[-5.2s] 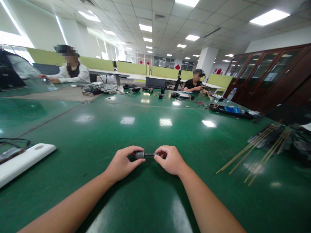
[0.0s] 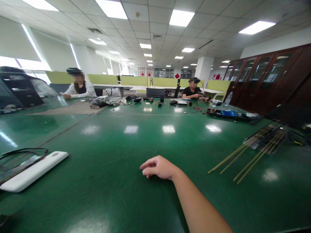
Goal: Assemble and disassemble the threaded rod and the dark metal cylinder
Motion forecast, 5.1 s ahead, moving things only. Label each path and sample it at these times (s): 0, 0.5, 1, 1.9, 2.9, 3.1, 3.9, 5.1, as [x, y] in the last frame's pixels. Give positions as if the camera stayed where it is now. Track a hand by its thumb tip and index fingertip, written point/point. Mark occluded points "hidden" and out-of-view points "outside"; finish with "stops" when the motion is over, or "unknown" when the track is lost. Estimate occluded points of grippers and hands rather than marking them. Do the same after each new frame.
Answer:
dark metal cylinder with threaded rod: [3, 220] [58, 181] [88, 160] [135, 161] stops
right hand: [144, 174]/[140, 169] [144, 175]/[141, 169] [143, 174]/[140, 169] [143, 166]/[141, 158] [141, 164]/[139, 162] stops

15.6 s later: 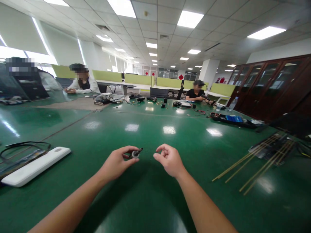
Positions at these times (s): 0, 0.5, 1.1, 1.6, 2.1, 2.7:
dark metal cylinder with threaded rod: [136, 153] [142, 161] stops
left hand: [138, 159]/[139, 150] [144, 167]/[145, 159] stops
right hand: [155, 155]/[157, 152] [150, 169]/[150, 155] [150, 168]/[149, 163] stops

